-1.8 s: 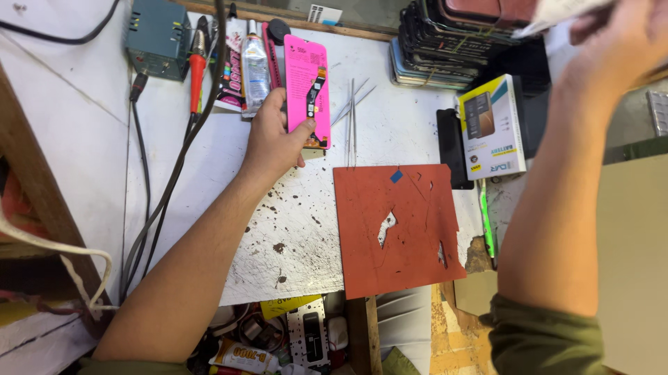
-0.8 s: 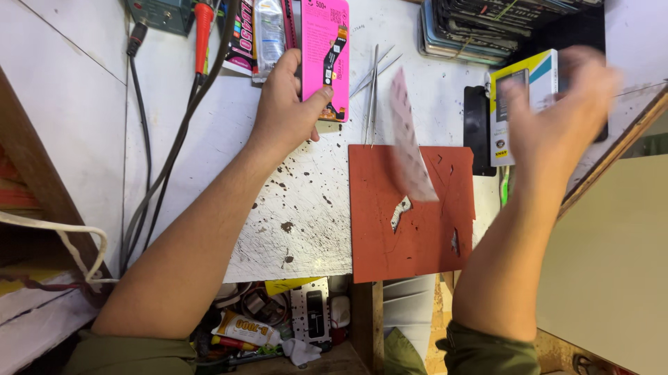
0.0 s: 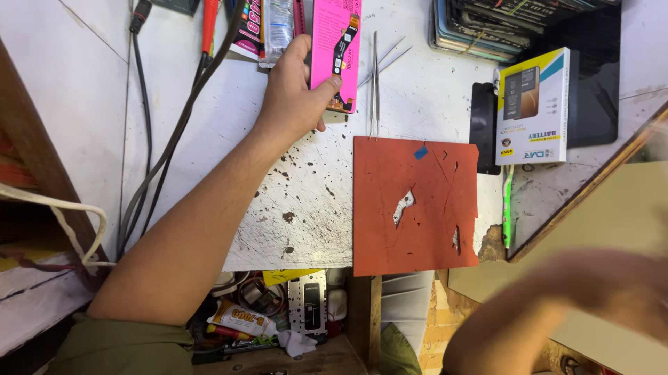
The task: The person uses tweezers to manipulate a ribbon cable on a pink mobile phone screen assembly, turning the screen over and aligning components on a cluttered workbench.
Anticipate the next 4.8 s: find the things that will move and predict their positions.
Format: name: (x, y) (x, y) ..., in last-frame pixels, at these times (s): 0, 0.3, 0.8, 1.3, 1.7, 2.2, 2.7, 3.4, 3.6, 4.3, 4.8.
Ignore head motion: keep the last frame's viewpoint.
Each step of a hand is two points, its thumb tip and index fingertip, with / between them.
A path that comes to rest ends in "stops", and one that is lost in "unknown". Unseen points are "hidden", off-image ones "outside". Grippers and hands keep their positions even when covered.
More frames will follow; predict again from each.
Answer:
pink phone screen assembly with ribbon cable: (335, 52) (332, 50) (319, 41) (316, 33) (326, 36) (327, 40) stops
long metal tweezers: (375, 85) (375, 85) (375, 85) (416, 46) (391, 59) (390, 62) (387, 63) (385, 69) (382, 69) (391, 70) (389, 68)
white printed plastic sleeve: (591, 152) (650, 159) hidden hidden hidden hidden hidden hidden hidden hidden hidden
left hand: (338, 78)/(329, 52) (335, 75)/(324, 49) (327, 63)/(313, 32) (327, 53)/(303, 25) (345, 61)/(314, 26) (346, 64)/(295, 12) (342, 64)/(297, 12) (343, 61)/(307, 19) (345, 52)/(307, 11) (348, 61)/(311, 12) (344, 58)/(299, 7)
right hand: (528, 178)/(545, 159) (634, 197)/(644, 202) (358, 84)/(384, 93) (396, 60)/(397, 54) (348, 82)/(361, 72) (352, 79)/(356, 58) (355, 80)/(357, 62) (350, 88)/(354, 55) (350, 91)/(354, 56) (351, 83)/(356, 60) (353, 82)/(356, 51)

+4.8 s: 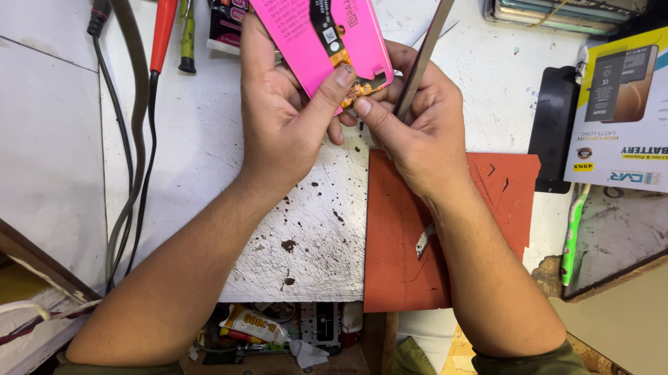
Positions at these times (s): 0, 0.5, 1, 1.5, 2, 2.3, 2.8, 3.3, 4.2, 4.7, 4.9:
pink phone screen assembly with ribbon cable: (326, 42) (309, 42) (312, 48) (315, 53) (318, 53) (318, 54) (318, 55) (318, 56) (318, 55) (308, 50) (308, 48)
long metal tweezers: (423, 59) (489, 64) (449, 91) (444, 90) (448, 85) (449, 84) (447, 86) (447, 87) (443, 89) (438, 86) (439, 84)
left hand: (343, 70)/outside (317, 54)/outside (317, 47)/(296, 20) (316, 55)/(296, 17) (316, 56)/(299, 23) (320, 53)/(301, 22) (320, 52)/(301, 20) (319, 55)/(294, 6) (319, 55)/(298, 17) (310, 46)/(283, 5) (310, 49)/(284, 7)
right hand: (357, 101)/(365, 51) (506, 51)/(439, 80) (390, 91)/(398, 79) (384, 92)/(395, 80) (387, 90)/(398, 78) (389, 90)/(399, 78) (387, 91)/(399, 78) (389, 89)/(398, 79) (388, 90)/(394, 80) (389, 83)/(396, 73) (389, 84)/(396, 74)

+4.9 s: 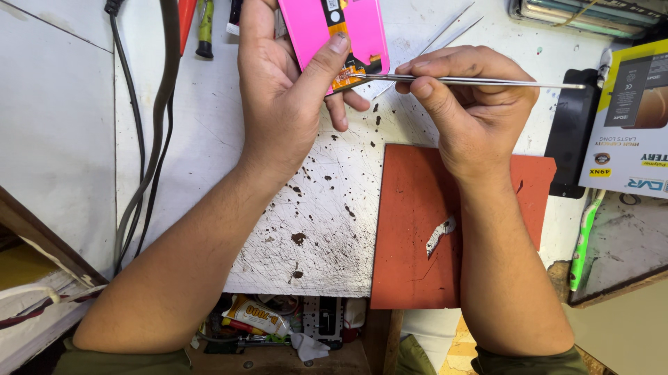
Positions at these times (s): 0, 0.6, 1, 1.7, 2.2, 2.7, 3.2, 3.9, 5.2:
pink phone screen assembly with ribbon cable: (335, 37) (336, 39) (328, 34) (321, 29) (322, 30) (321, 30) (328, 33) (333, 38) (338, 45)
left hand: (338, 38)/outside (343, 34)/outside (336, 31)/outside (331, 31)/outside (334, 35)/outside (331, 27)/outside (336, 37)/outside (345, 41)/(311, 7) (343, 50)/(323, 7)
right hand: (414, 78)/(422, 68) (415, 78)/(421, 73) (417, 81)/(423, 76) (416, 76)/(426, 70) (415, 79)/(426, 68) (426, 73)/(431, 70) (421, 79)/(427, 69) (412, 82)/(420, 72) (408, 91)/(419, 79)

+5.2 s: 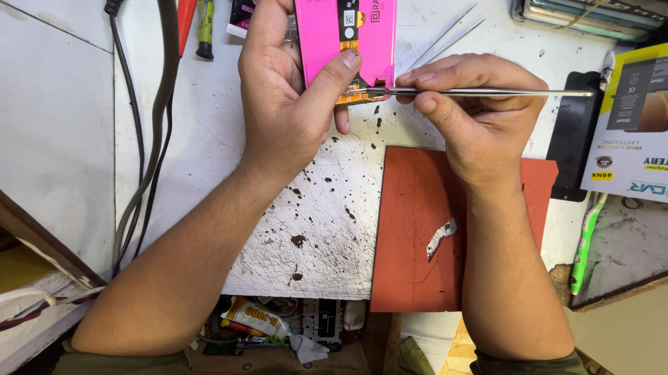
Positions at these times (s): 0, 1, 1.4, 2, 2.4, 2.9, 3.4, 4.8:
pink phone screen assembly with ribbon cable: (345, 46) (345, 44) (343, 41) (326, 36) (336, 40) (344, 44) (354, 48) (336, 39)
left hand: (351, 51)/(331, 7) (353, 47)/outside (346, 43)/outside (334, 36)/outside (345, 46)/outside (350, 46)/(321, 9) (359, 55)/(333, 10) (343, 45)/outside
right hand: (415, 93)/(426, 81) (420, 89)/(432, 82) (423, 84)/(432, 78) (419, 81)/(425, 79) (428, 81)/(434, 74) (411, 93)/(438, 81) (411, 93)/(434, 84) (406, 93)/(431, 90)

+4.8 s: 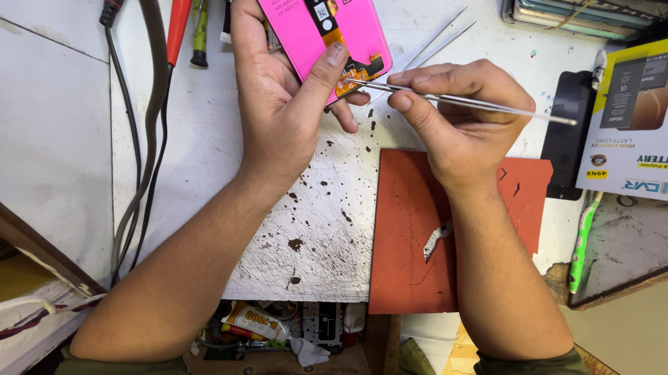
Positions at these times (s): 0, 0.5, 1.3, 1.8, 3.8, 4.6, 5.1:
pink phone screen assembly with ribbon cable: (328, 42) (317, 37) (318, 34) (319, 32) hidden outside outside
long metal tweezers: (461, 101) (449, 114) (447, 115) (445, 117) (156, 184) (452, 83) (458, 69)
right hand: (399, 94)/(424, 90) (396, 93)/(418, 97) (395, 94)/(423, 94) (394, 95)/(422, 95) (157, 188)/(162, 187) (396, 76)/(409, 58) (405, 65)/(418, 51)

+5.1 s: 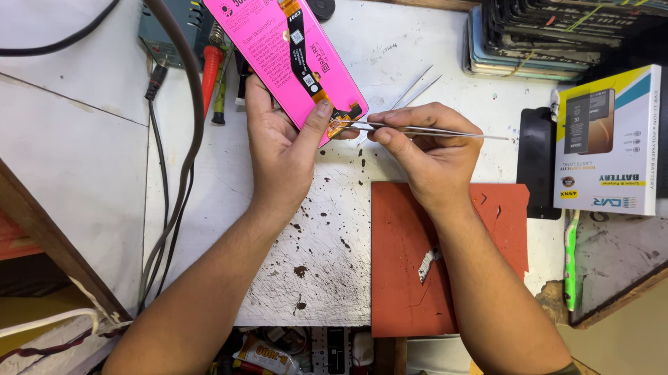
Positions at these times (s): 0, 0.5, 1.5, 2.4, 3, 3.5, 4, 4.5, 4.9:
pink phone screen assembly with ribbon cable: (289, 57) (295, 61) (332, 51) (347, 73) (334, 54) (336, 53) (343, 59) (341, 67) (342, 71)
long metal tweezers: (423, 130) (432, 127) (414, 104) (420, 100) (409, 97) stops
left hand: (325, 101)/(297, 66) (326, 100)/(292, 54) (360, 130)/(334, 66) (357, 132)/(320, 49) (351, 129)/(324, 47) (347, 129)/(323, 53) (348, 123)/(319, 48) (349, 128)/(318, 52) (340, 127)/(319, 54)
right hand: (384, 130)/(392, 120) (391, 126)/(398, 119) (377, 122)/(378, 122) (384, 121)/(385, 126) (374, 120)/(376, 123) stops

